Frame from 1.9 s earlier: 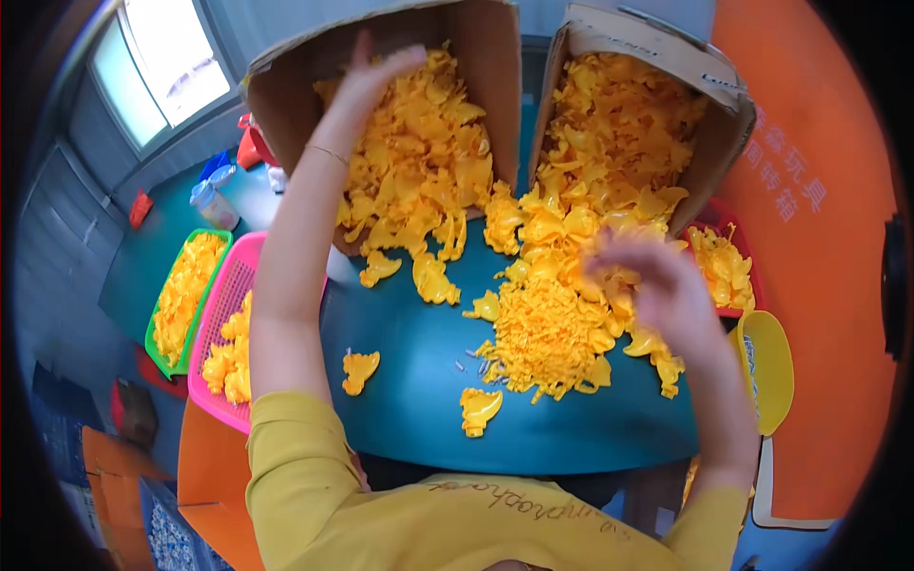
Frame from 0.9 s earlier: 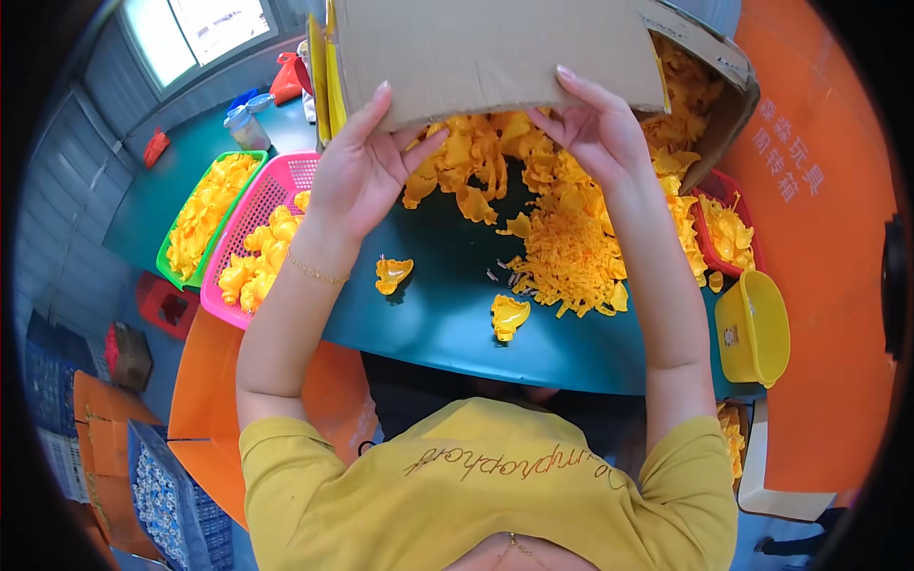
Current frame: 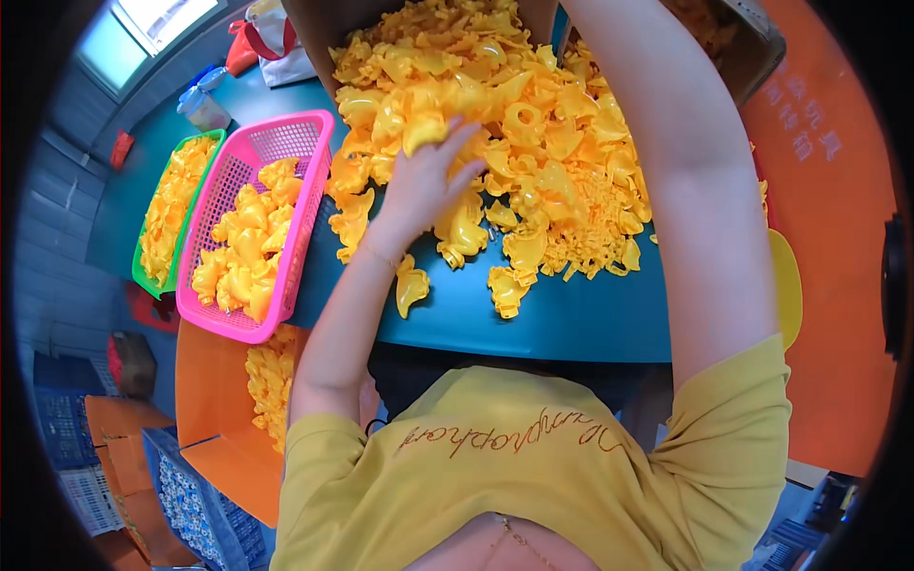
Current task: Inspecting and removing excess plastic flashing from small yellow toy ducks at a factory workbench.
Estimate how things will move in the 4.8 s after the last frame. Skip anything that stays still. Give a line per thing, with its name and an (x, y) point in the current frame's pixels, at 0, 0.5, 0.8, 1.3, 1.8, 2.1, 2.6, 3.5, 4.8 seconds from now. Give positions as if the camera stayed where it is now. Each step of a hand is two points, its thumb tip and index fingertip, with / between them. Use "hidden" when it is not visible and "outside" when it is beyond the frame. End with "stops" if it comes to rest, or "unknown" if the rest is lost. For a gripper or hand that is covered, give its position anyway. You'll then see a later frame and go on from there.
large brown cardboard box: (421, 26) (363, 44) stops
yellow duck half shell: (508, 290) (508, 290) (508, 290) (508, 290) (508, 290) (515, 291) (520, 307) (532, 315) (538, 330)
left hand: (481, 165)/(475, 129) (460, 210)/(462, 178) (374, 279)/(370, 253) (375, 290)/(372, 273) (352, 292)/(345, 265) (343, 260)/(343, 243) (502, 326)/(499, 296) (525, 355)/(525, 332) (519, 365)/(524, 346)
right hand: outside (551, 248)/(524, 236) (554, 262)/(544, 250) (510, 107)/(500, 89) (524, 294)/(516, 265) (509, 335)/(506, 307) (516, 349)/(516, 323) (523, 246)/(519, 240) (542, 304)/(539, 302)

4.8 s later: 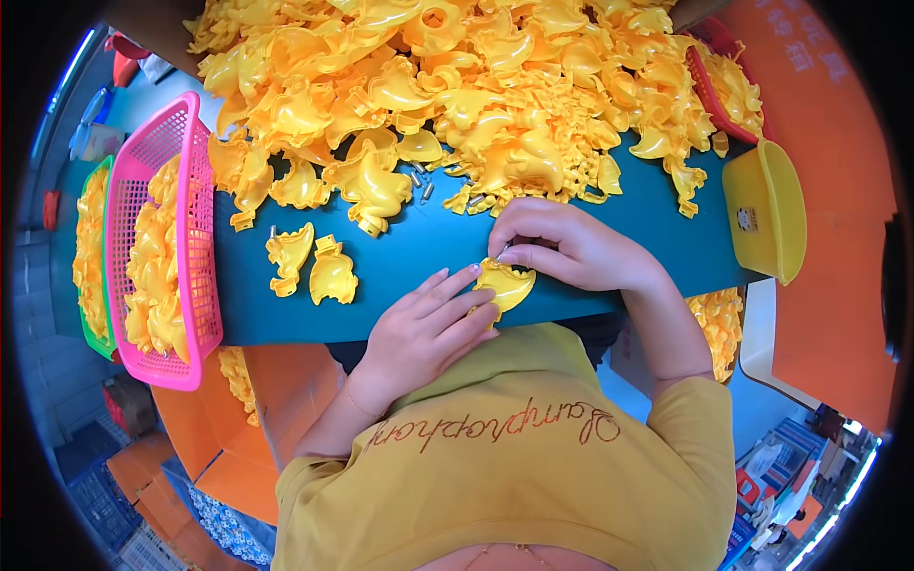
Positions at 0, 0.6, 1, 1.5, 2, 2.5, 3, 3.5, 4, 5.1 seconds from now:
small oval yellow plastic piece: (608, 174) (608, 174) (608, 174) (608, 174) (608, 174) (608, 174) (608, 174) (624, 171) (514, 279) (496, 288)
small curved yellow plastic clip: hidden hidden hidden hidden hidden (519, 266) (544, 236) stops
small metal pin: (504, 250) (493, 252) (491, 251) (483, 251) (475, 251) hidden hidden hidden hidden hidden
left hand: (490, 333)/(491, 312) (490, 333)/(493, 311) (494, 333)/(496, 311) (488, 332)/(483, 254) (484, 333)/(488, 257) (498, 331)/(499, 251) (497, 332)/(499, 252) (500, 332)/(496, 253) (511, 324)/(502, 246) (504, 324)/(503, 251)
right hand: (505, 260)/(500, 256) (494, 278)/(491, 263) (495, 276)/(494, 262) (474, 279)/(485, 256) (594, 206)/(597, 199) (515, 276)/(517, 266) (554, 244)/(559, 234) (624, 192)/(631, 185) (520, 305)/(522, 290) (494, 319)/(505, 303)

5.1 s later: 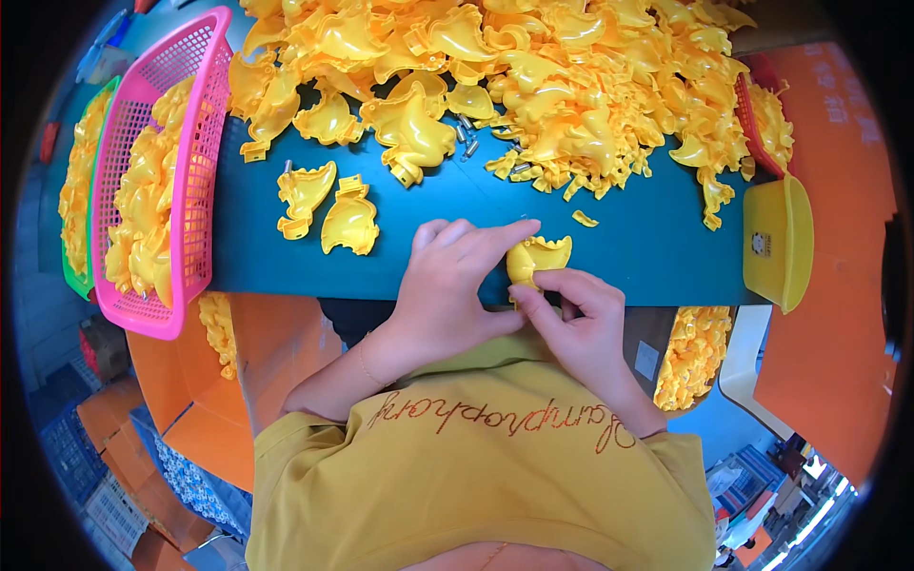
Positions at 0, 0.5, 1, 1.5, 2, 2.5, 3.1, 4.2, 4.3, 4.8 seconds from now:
yellow duck half shell: (541, 261) (532, 269) (530, 266) (531, 267) (531, 267) (529, 271) (530, 278) (517, 313) (404, 295) hidden
yellow duck cover shell: (640, 123) (640, 123) (695, 152) (637, 238) (576, 270) (531, 267) (532, 282) (519, 314) (403, 295) hidden
small metal pin: hidden hidden hidden hidden hidden hidden (522, 279) (552, 291) hidden hidden
left hand: (522, 303)/(540, 226) (512, 311)/(534, 235) (522, 311)/(533, 229) (520, 310)/(534, 229) (516, 309)/(539, 223) (518, 306)/(537, 222) (521, 314)/(528, 245) (514, 367)/(478, 295) (379, 375)/(392, 274) (90, 253)/(122, 184)
right hand: (515, 296)/(528, 281) (653, 196)/(659, 184) (694, 171)/(700, 155) (643, 265)/(678, 226) (568, 316)/(588, 247) (532, 326)/(537, 254) (540, 301)/(541, 259) (563, 301)/(540, 275) (564, 285)/(551, 258) (526, 273)/(524, 254)

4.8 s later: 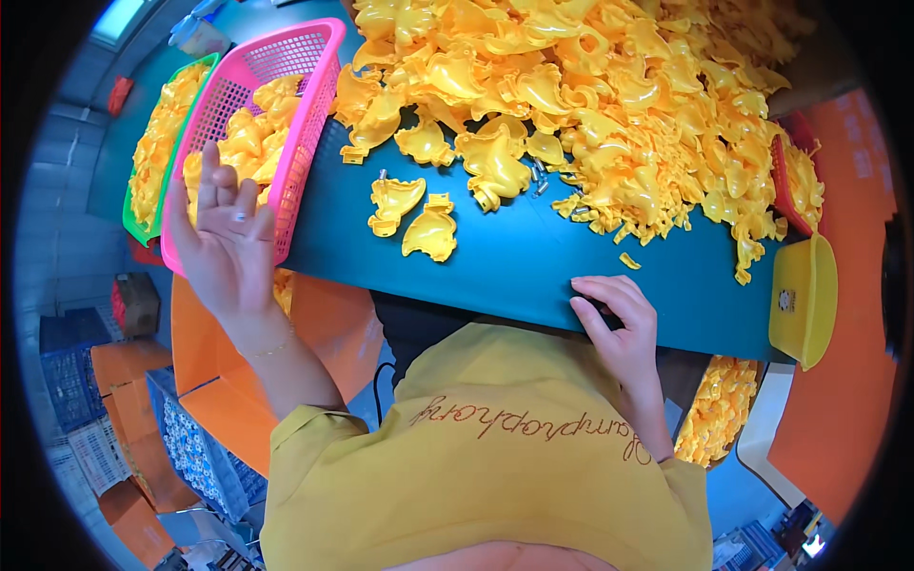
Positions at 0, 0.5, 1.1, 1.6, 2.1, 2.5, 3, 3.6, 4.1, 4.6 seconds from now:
yellow duck half shell: (430, 230) (440, 237) (547, 284) (546, 288) (551, 291) (556, 290) (555, 292) (554, 293) (546, 294) (563, 289)
small curved yellow plastic clip: (630, 260) (630, 260) (573, 271) (559, 268) hidden hidden hidden hidden hidden hidden
small metal pin: hidden hidden hidden hidden hidden (537, 185) (567, 272) (558, 261) hidden hidden
left hand: (179, 195)/(226, 146) (437, 236)/(464, 214) (534, 282)/(541, 263) (543, 332)/(548, 251) (547, 336)/(545, 258) (553, 339)/(550, 242) (543, 344)/(548, 241) (543, 347)/(551, 246) (543, 341)/(551, 256) (565, 337)/(562, 262)
right hand: (574, 303)/(575, 285) (610, 289)/(615, 276) (574, 287)/(579, 273) (567, 282)/(567, 268) (575, 246)/(572, 223) (554, 198)/(549, 191) (579, 274)/(575, 268) (565, 274)/(561, 257) (537, 279)/(546, 263) (697, 210)/(710, 203)

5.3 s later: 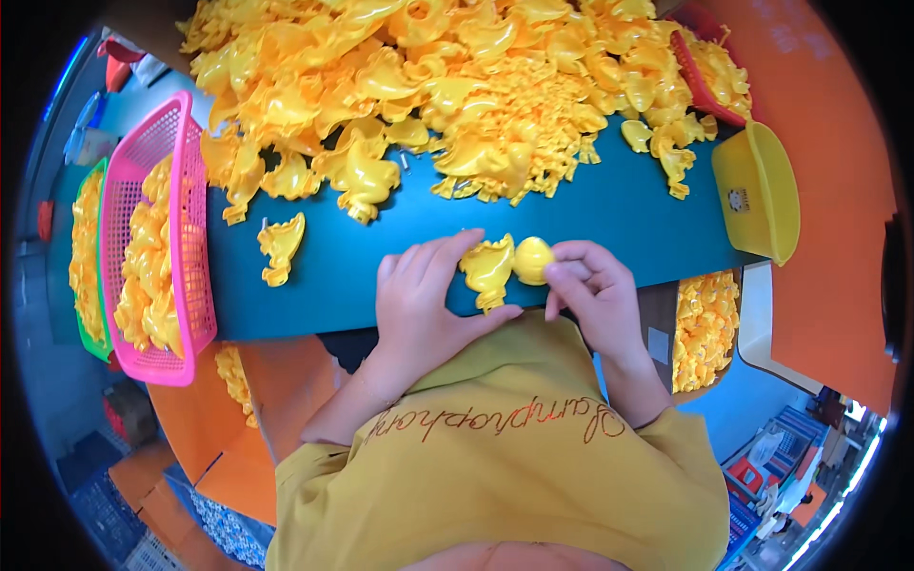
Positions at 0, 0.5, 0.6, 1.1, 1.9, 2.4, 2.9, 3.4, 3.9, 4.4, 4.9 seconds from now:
yellow duck cover shell: hidden hidden hidden hidden hidden (641, 80) (634, 57) (588, 223) (505, 274) (488, 271) (493, 286)
small oval yellow plastic piece: (533, 261) (485, 271) (484, 270) (479, 276) (463, 273) (464, 273) (463, 275) (463, 271) (474, 268) hidden hidden
left hand: (509, 308)/(478, 236) (500, 300)/(480, 241) (501, 300)/(480, 240) (496, 301)/(479, 243) (478, 314)/(469, 239) (480, 318)/(471, 239) (481, 320)/(471, 242) (483, 315)/(471, 235) (486, 312)/(477, 231) (484, 312)/(479, 230) (490, 317)/(468, 244)
right hand: (551, 266)/(548, 250) (495, 281)/(497, 270) (492, 280)/(495, 269) (486, 295)/(481, 267) (461, 295)/(473, 268) (630, 58)/(634, 57) (667, 49)/(654, 45) (591, 214)/(612, 186) (518, 322)/(514, 255) (505, 320)/(493, 260) (513, 310)/(510, 250)

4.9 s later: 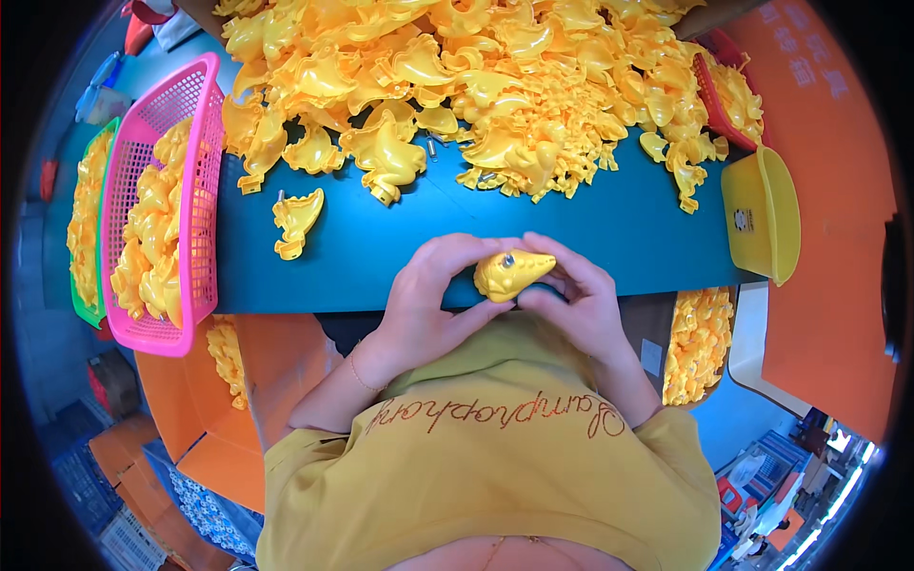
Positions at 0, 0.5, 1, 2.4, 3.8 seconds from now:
yellow duck half shell: (510, 274) (505, 283) (518, 292) hidden hidden
yellow duck half shell with pin: (297, 221) (297, 221) (297, 221) (464, 260) (482, 258)
small metal pin: (508, 261) (519, 290) (556, 272) hidden hidden
left hand: (503, 309)/(491, 232) (505, 320)/(502, 254) (512, 321)/(481, 286) (471, 310)/(459, 281) (495, 299)/(477, 224)
right hand: (526, 302)/(528, 244) (496, 314)/(498, 268) (538, 302)/(524, 254) (543, 215)/(556, 199) (592, 225)/(587, 203)

